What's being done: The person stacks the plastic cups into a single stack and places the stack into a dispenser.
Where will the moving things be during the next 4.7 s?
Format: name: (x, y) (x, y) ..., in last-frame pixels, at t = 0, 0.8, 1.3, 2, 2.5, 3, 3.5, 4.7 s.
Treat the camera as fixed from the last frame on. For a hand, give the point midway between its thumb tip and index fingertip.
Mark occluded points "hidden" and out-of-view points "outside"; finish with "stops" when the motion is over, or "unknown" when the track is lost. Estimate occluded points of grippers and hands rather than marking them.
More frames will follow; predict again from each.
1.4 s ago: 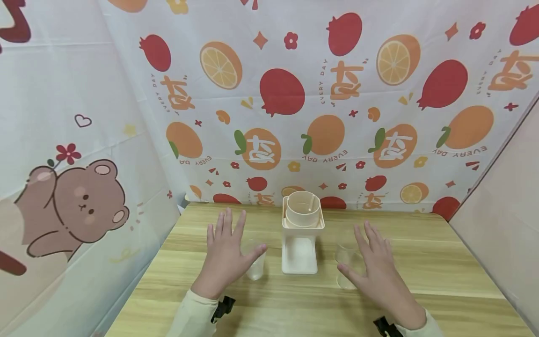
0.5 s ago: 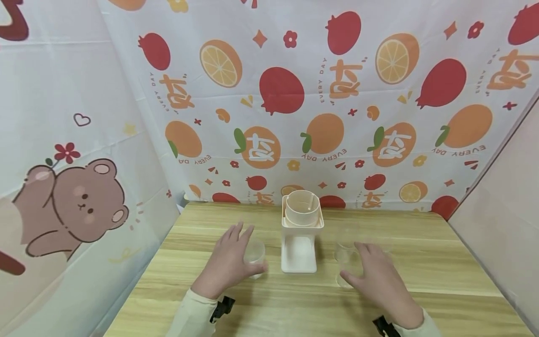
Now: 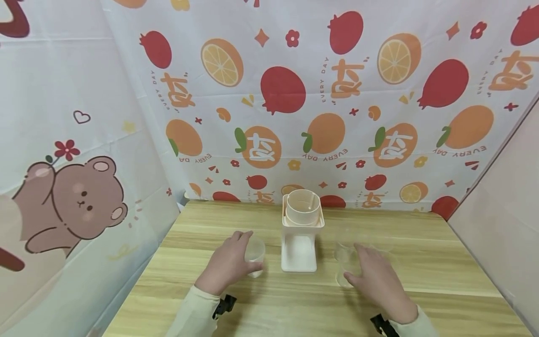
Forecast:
stack of translucent plastic cups: (255, 258) (255, 260) (258, 261) (277, 272) (281, 273) (283, 276) (286, 277) (290, 280)
clear plastic cup: (346, 270) (346, 272) (346, 274) (345, 274) (345, 274) (342, 280) stops
left hand: (244, 251) (244, 254) (248, 258) (266, 264) (271, 264) (271, 273) (273, 273) (276, 274)
right hand: (337, 261) (337, 265) (335, 267) (331, 264) (331, 266) (328, 274) stops

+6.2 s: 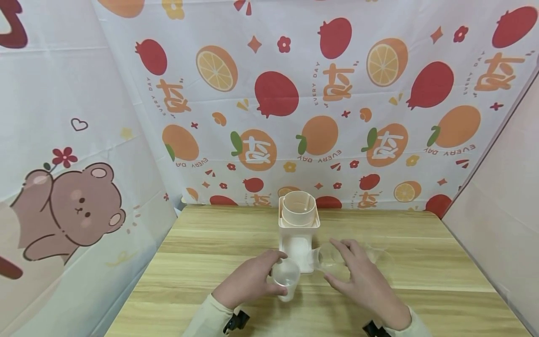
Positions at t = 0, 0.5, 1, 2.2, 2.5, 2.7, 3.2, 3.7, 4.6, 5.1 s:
clear plastic cup: (328, 259) (327, 254) (327, 253) (323, 253) (306, 253) (300, 261) (298, 263) (295, 265) hidden hidden
right hand: (313, 259) (313, 258) (312, 255) (306, 253) (299, 253) (291, 259) (286, 261) (285, 264) (321, 258) (318, 259)

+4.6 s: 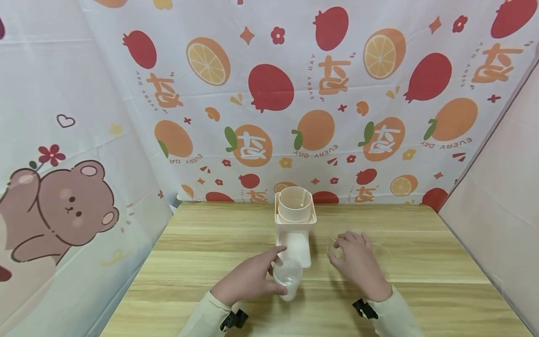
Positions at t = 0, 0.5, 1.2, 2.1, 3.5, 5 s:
clear plastic cup: (339, 249) (337, 252) (337, 258) (333, 264) (327, 270) (323, 270)
right hand: (318, 255) (315, 256) (313, 260) (316, 254) (308, 266) (304, 265)

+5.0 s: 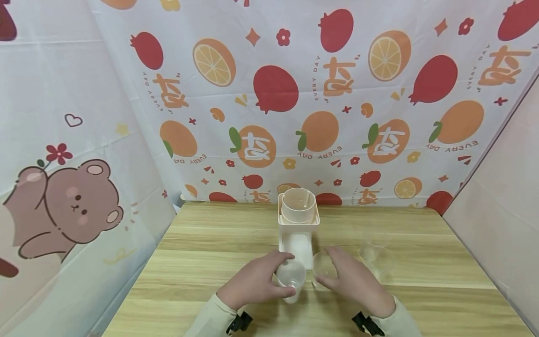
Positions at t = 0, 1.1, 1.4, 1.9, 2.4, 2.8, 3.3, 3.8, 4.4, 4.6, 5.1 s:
clear plastic cup: (325, 270) (325, 260) (325, 258) (324, 255) (327, 249) (325, 249) (307, 258) (301, 265) stops
right hand: (306, 265) (305, 258) (304, 256) (304, 253) (310, 246) (309, 249) (301, 257) (291, 263) stops

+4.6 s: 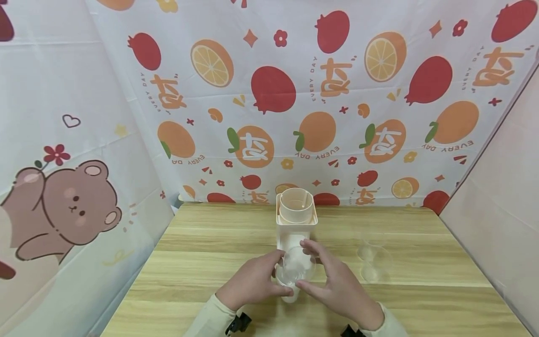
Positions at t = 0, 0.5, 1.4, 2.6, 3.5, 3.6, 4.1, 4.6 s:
clear plastic cup: (375, 265) (375, 265) (375, 265) (365, 265) (339, 269) (339, 269) (343, 269) (339, 272)
right hand: (284, 264) (285, 263) (289, 261) (336, 264) (314, 273) (314, 272) (327, 255) (324, 262)

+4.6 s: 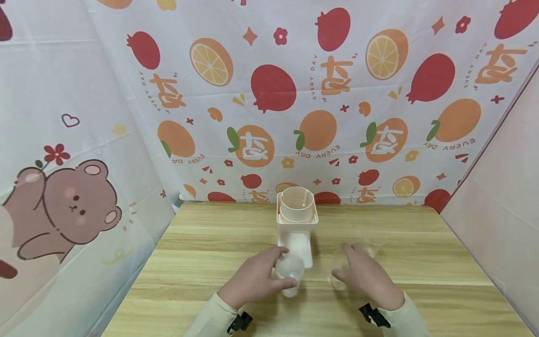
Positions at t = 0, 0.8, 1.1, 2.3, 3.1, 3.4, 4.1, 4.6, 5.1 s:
clear plastic cup: (340, 271) (337, 276) (335, 274) (332, 271) (330, 254) (330, 251) (306, 254) (300, 261) (297, 263)
right hand: (325, 261) (317, 269) (315, 269) (313, 266) (313, 249) (313, 245) (301, 252) (292, 259) (287, 262)

